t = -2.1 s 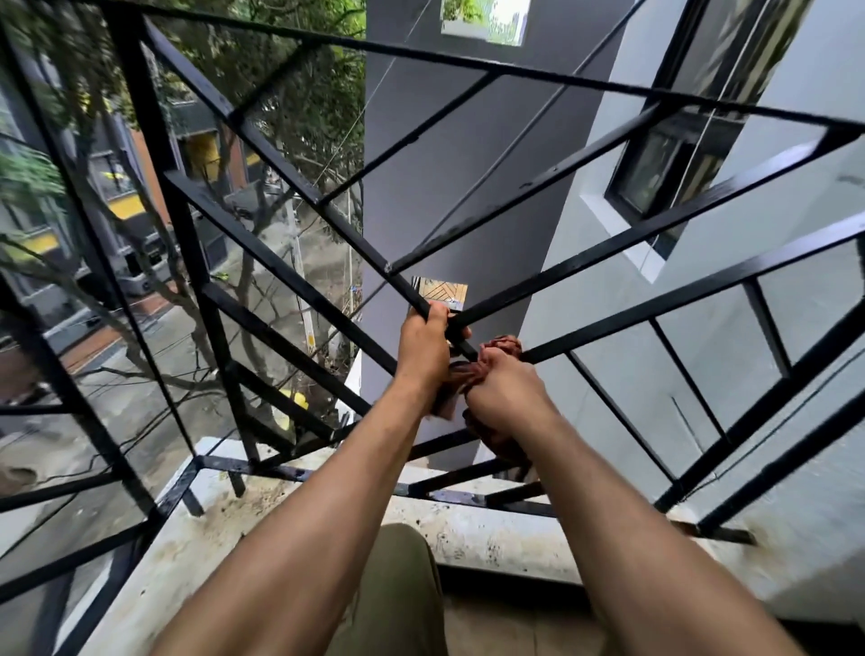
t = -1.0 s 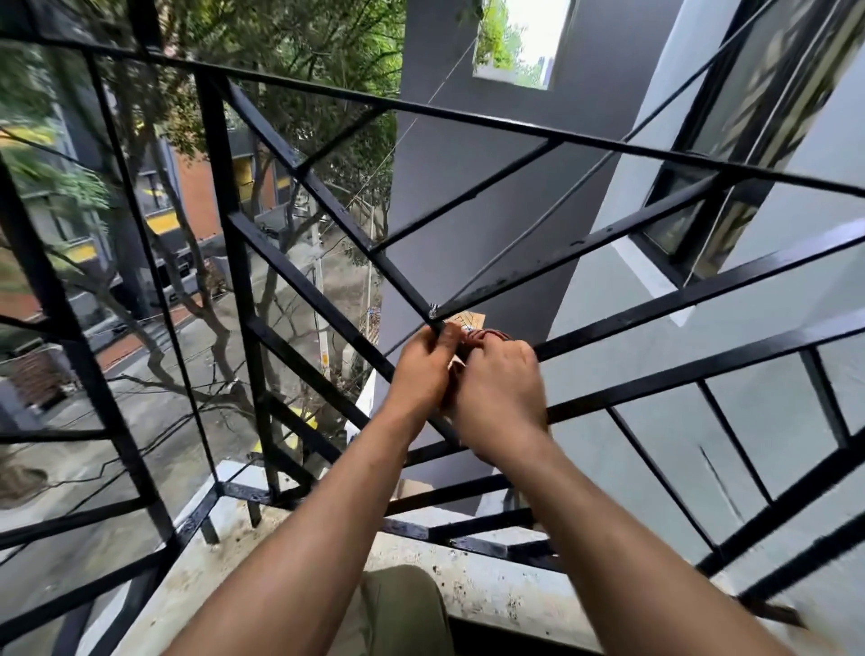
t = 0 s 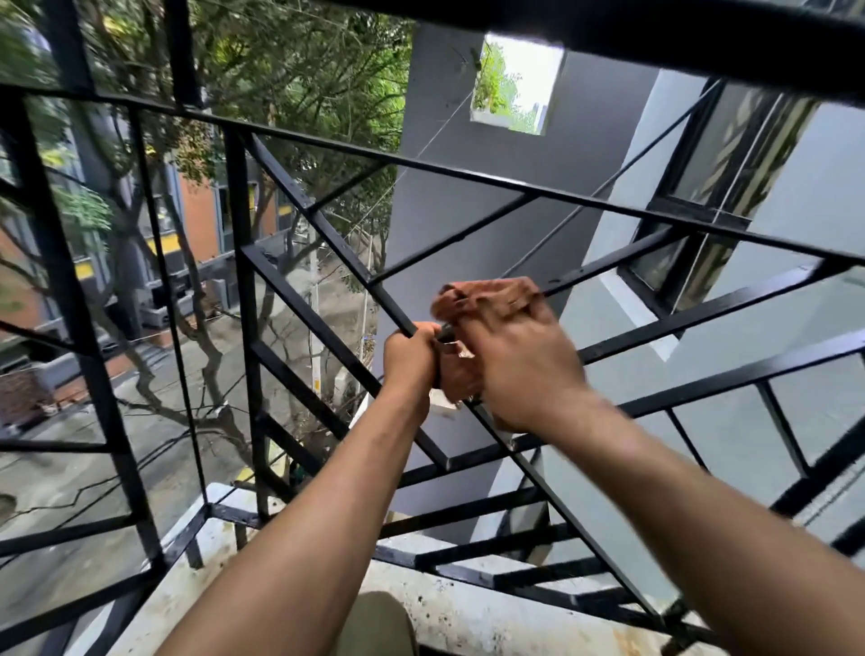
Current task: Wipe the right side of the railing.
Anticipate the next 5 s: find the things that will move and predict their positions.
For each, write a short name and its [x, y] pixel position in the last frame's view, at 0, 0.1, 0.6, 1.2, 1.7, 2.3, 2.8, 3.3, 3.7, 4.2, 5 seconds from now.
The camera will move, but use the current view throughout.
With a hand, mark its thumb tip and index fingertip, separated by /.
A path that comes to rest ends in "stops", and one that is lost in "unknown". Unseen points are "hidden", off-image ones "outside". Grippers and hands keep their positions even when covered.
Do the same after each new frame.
reddish-brown cloth: [476, 308] [552, 314] [490, 341] [359, 289] [384, 294] [360, 284] [329, 252] [301, 262] [311, 163] [276, 242] [395, 484]
left hand: [434, 338]/[447, 338] [432, 333]/[446, 333] [416, 325]/[423, 331] [320, 271]/[380, 288] [338, 224]/[397, 279] [366, 233]/[382, 266] [292, 207]/[355, 245] [271, 187]/[348, 228] [250, 190]/[325, 204] [215, 244]/[233, 264] [276, 347]/[272, 348]
right hand: [495, 345]/[484, 301] [557, 302]/[558, 276] [518, 324]/[512, 290] [362, 279]/[368, 274] [384, 262]/[393, 256] [354, 303]/[359, 266] [312, 256]/[322, 224] [272, 268]/[309, 217] [277, 213]/[297, 190] [281, 261]/[284, 207] [398, 456]/[409, 416]

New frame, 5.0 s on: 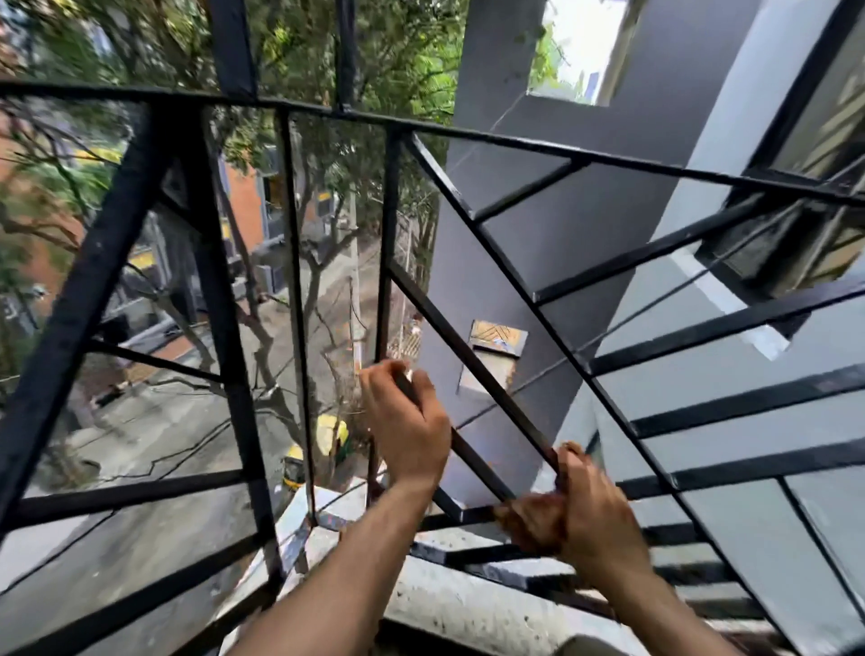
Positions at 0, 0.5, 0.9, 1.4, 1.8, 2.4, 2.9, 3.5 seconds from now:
reddish-brown cloth: [538, 521] [412, 367] [484, 527] [363, 448] [450, 529] [521, 566] outside outside
left hand: [415, 371]/[409, 371] [355, 367]/[396, 381] [373, 380]/[399, 394] [360, 448]/[377, 444] [375, 463]/[391, 468] [519, 584]/[521, 567] outside outside
right hand: [537, 488]/[546, 443] [376, 392]/[407, 350] [484, 506]/[487, 467] [361, 459]/[389, 410] [434, 575]/[438, 523] [551, 608]/[534, 583] outside outside

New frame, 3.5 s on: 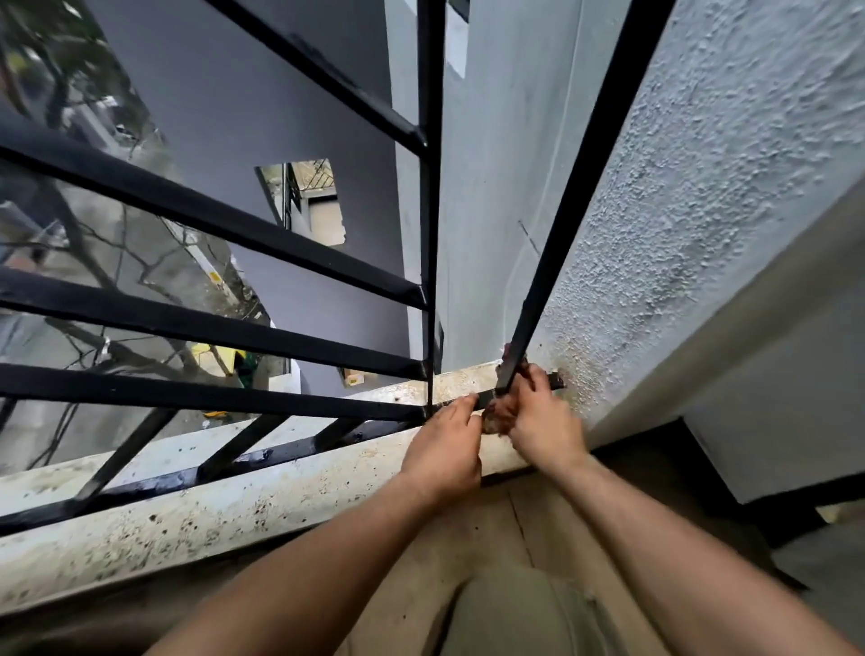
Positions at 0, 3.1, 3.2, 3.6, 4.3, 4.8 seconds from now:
reddish-brown cloth: [503, 403] outside outside outside hidden hidden
left hand: [469, 449]/[477, 415] [544, 26]/[568, 83] [572, 4]/[590, 54] outside unknown
right hand: [512, 407]/[512, 373] outside outside unknown

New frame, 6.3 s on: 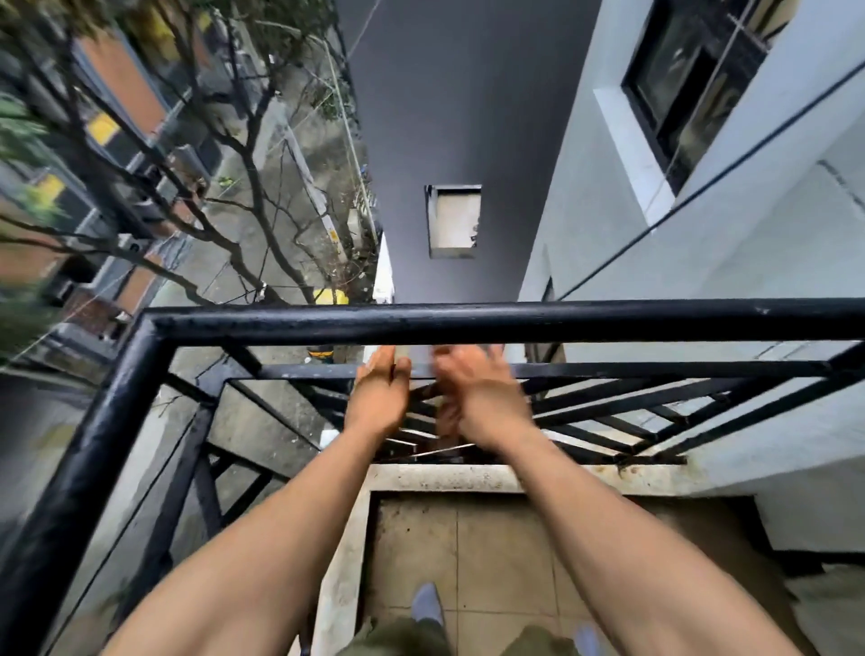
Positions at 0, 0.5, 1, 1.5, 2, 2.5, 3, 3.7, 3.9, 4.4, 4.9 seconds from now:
reddish-brown cloth: [449, 399] [338, 386] [207, 371] [213, 356] [263, 358] [314, 360] [642, 319] outside [777, 299] [397, 311] [53, 417]
left hand: [400, 359]/[400, 360] [224, 376]/[241, 386] [149, 361]/[180, 370] [164, 309]/[164, 308] [174, 275]/[196, 274] [290, 242]/[316, 269] [623, 309]/[581, 315] outside [803, 304]/[759, 305] [395, 329]/[355, 303] [49, 426]/[36, 446]
right hand: [463, 405]/[457, 358] [260, 382]/[259, 359] [207, 371]/[210, 371] [229, 364]/[196, 282] [229, 348]/[220, 295] [293, 350]/[301, 267] [642, 350]/[657, 294] outside [780, 333]/[778, 293] [412, 337]/[404, 301] [100, 435]/[62, 419]

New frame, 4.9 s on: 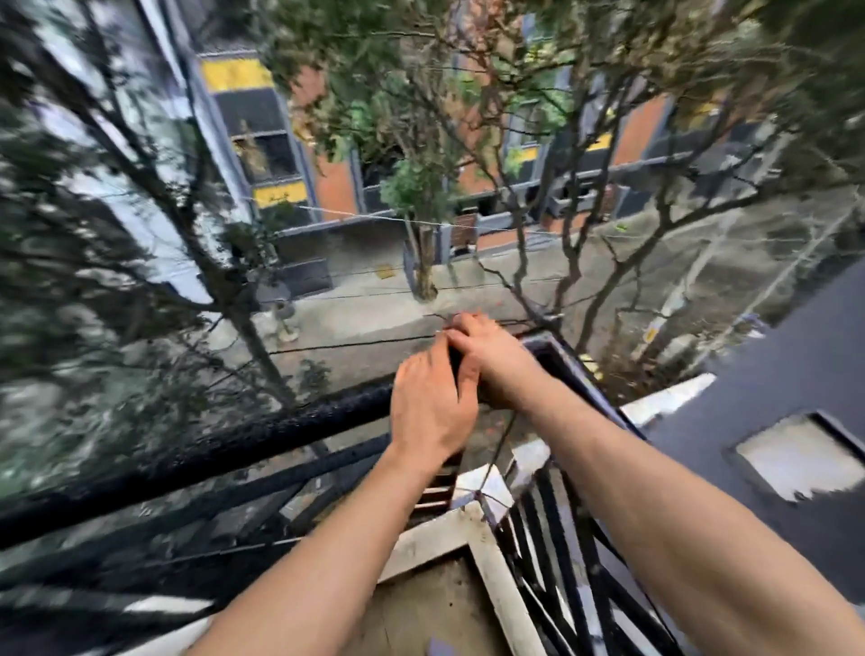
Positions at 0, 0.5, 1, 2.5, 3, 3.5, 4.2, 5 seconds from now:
reddish-brown cloth: [457, 331] [475, 333] [226, 405] hidden [455, 417] [461, 415] [124, 434] outside
left hand: [469, 353]/[443, 343] [404, 349]/[387, 337] [172, 422]/[191, 423] [123, 541]/[150, 519] [327, 467]/[326, 467] [359, 451]/[357, 450] outside outside
right hand: [460, 365]/[456, 335] [406, 381]/[403, 365] [202, 464]/[199, 437] unknown

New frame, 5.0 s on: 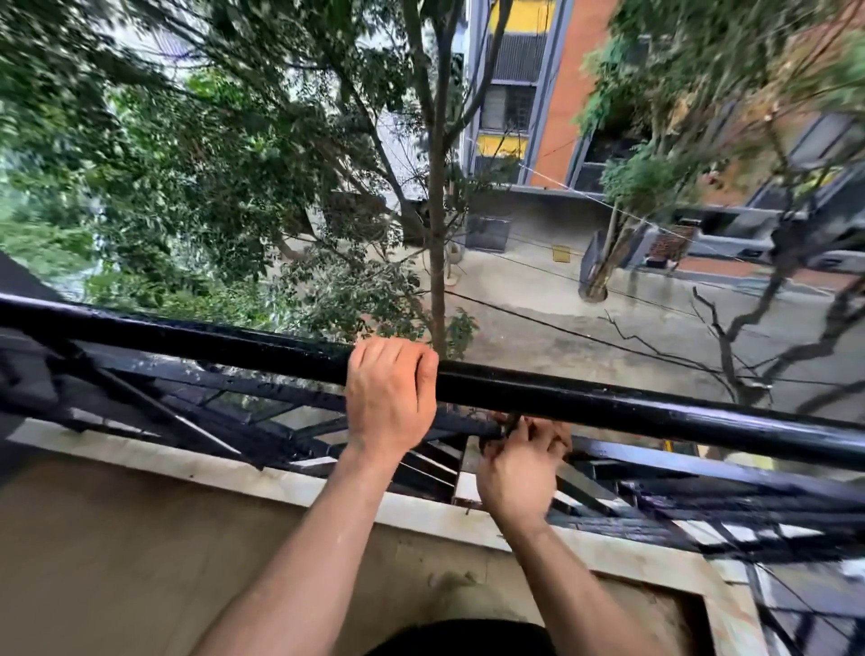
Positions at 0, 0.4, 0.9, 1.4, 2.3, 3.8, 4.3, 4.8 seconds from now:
reddish-brown cloth: [524, 433] [497, 446] [459, 431] [412, 416] hidden [346, 362] [422, 425] [345, 412]
left hand: [424, 346]/[425, 354] [449, 464]/[455, 427] [290, 429]/[300, 385] [246, 413]/[263, 366] [199, 407]/[208, 355] [177, 350]/[204, 312] [287, 341]/[316, 327] [273, 357]/[291, 344]
right hand: [502, 462]/[515, 443] [477, 487]/[488, 451] [371, 434]/[394, 397] [366, 441]/[393, 401] [198, 407]/[214, 385] [331, 329]/[357, 333] [408, 437]/[429, 392] [316, 423]/[340, 392]

